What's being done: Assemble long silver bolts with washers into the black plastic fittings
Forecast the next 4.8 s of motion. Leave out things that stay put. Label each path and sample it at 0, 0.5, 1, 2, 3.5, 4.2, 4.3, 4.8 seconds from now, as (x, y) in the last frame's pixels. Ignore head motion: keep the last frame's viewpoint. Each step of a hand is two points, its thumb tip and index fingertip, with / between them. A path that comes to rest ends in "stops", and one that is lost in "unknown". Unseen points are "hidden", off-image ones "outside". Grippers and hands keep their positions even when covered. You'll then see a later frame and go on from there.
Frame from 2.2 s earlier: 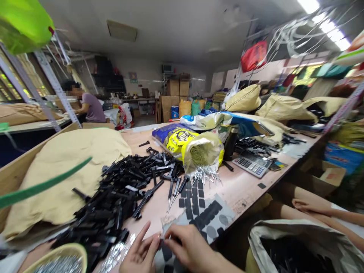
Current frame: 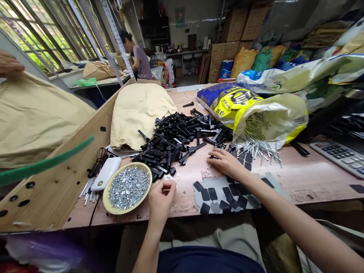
black plastic fitting with bolt: (212, 159) (208, 168) (202, 185) hidden hidden hidden hidden hidden
black plastic fitting with bolt: (219, 151) (219, 151) (219, 151) (219, 151) (214, 149) (210, 178) stops
left hand: (176, 184)/(174, 187) (179, 178)/(175, 171) (192, 181)/(184, 174) (178, 180)/(177, 175) (191, 180)/(185, 175) (203, 177)/(194, 167) stops
right hand: (214, 161)/(208, 162) (204, 172)/(196, 168) (205, 186)/(202, 184) (235, 174)/(235, 175) (214, 153)/(210, 155) (214, 182)/(210, 180) (214, 182)/(210, 181) (213, 184)/(209, 183)

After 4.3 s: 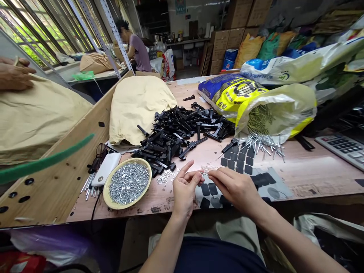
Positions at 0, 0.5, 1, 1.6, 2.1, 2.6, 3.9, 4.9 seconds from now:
black plastic fitting with bolt: (209, 174) (210, 175) (216, 181) (246, 165) (249, 178) hidden hidden hidden
black plastic fitting with bolt: (229, 147) (229, 147) (229, 147) (229, 147) (229, 147) (229, 147) (211, 181) (249, 157)
left hand: (202, 172)/(193, 161) (203, 173)/(193, 161) (203, 176)/(194, 163) (196, 175)/(192, 167) (172, 179)/(172, 172) (168, 180)/(170, 181) (198, 177)/(189, 168) (186, 174)/(179, 166)
right hand: (213, 178)/(209, 177) (213, 179)/(209, 179) (211, 183)/(210, 183) (237, 165)/(238, 167) (242, 178)/(243, 181) (259, 184)/(254, 181) (210, 183)/(207, 182) (238, 166)/(239, 168)

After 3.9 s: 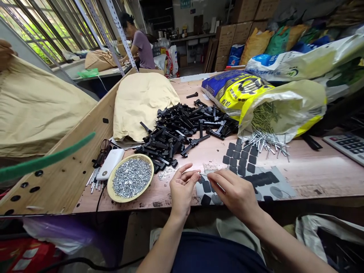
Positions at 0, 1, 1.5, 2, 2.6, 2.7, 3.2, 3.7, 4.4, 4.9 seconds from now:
black plastic fitting with bolt: (212, 178) (252, 156) (257, 180) hidden hidden hidden hidden hidden hidden hidden
bunch of black plastic fittings: hidden hidden hidden hidden (181, 147) (183, 147) (199, 142) (205, 154) (212, 163) (223, 161)
left hand: (199, 174)/(190, 165) (187, 171)/(181, 162) (175, 175)/(177, 168) (173, 161)/(171, 157) (180, 151)/(178, 138) (182, 153)/(181, 138) (197, 148)/(191, 130) (206, 166)/(201, 142) (209, 173)/(218, 162) (190, 153)/(192, 150)
right hand: (211, 180)/(208, 178) (240, 164)/(241, 166) (250, 186)/(251, 188) unknown

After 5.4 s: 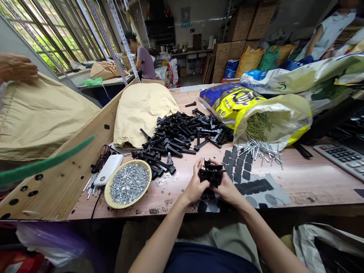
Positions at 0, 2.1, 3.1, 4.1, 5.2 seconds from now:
bunch of black plastic fittings: (211, 175) (203, 176) (201, 175) (196, 168) (202, 175)
left hand: (209, 183)/(202, 159) (211, 179)/(203, 173) (213, 180)/(204, 173) (208, 171)/(201, 165) (208, 178)/(202, 168)
right hand: (206, 185)/(208, 163) (234, 142)/(239, 143) (212, 171)/(211, 173) (212, 176)/(205, 174) unknown

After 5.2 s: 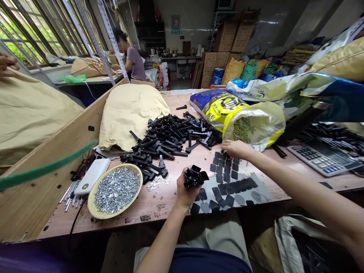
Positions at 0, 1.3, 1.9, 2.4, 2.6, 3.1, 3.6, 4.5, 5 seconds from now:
bunch of black plastic fittings: (195, 177) (199, 177) (197, 176) (196, 170) (190, 164) (176, 153) (178, 153) (202, 168) (202, 165)
long silver bolts: hidden (211, 166) (213, 178) hidden hidden hidden hidden hidden hidden
left hand: (201, 180)/(195, 170) (202, 183)/(199, 173) (203, 181)/(199, 173) (202, 174)/(198, 166) (201, 170)/(195, 161) (197, 163)/(191, 157) (200, 160)/(194, 156) (198, 171)/(192, 153) (131, 188)/(132, 189)

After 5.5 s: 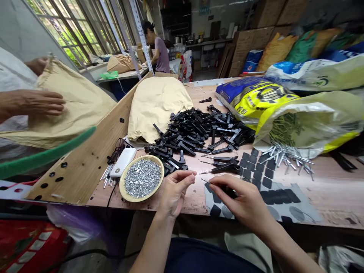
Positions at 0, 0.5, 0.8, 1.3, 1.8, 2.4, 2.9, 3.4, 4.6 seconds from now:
left hand: (196, 177)/(192, 173) (208, 180)/(201, 176) (206, 180)/(197, 171) (209, 183)/(199, 169) (212, 186)/(203, 170) (213, 189)/(205, 171) (211, 188)/(203, 169) (211, 190)/(204, 168) unknown
right hand: (214, 187)/(211, 185) (219, 187)/(214, 184) (218, 186)/(213, 183) (220, 188)/(213, 184) (228, 194)/(215, 181) (229, 194)/(220, 189) (230, 195)/(220, 189) (236, 198)/(222, 191) unknown

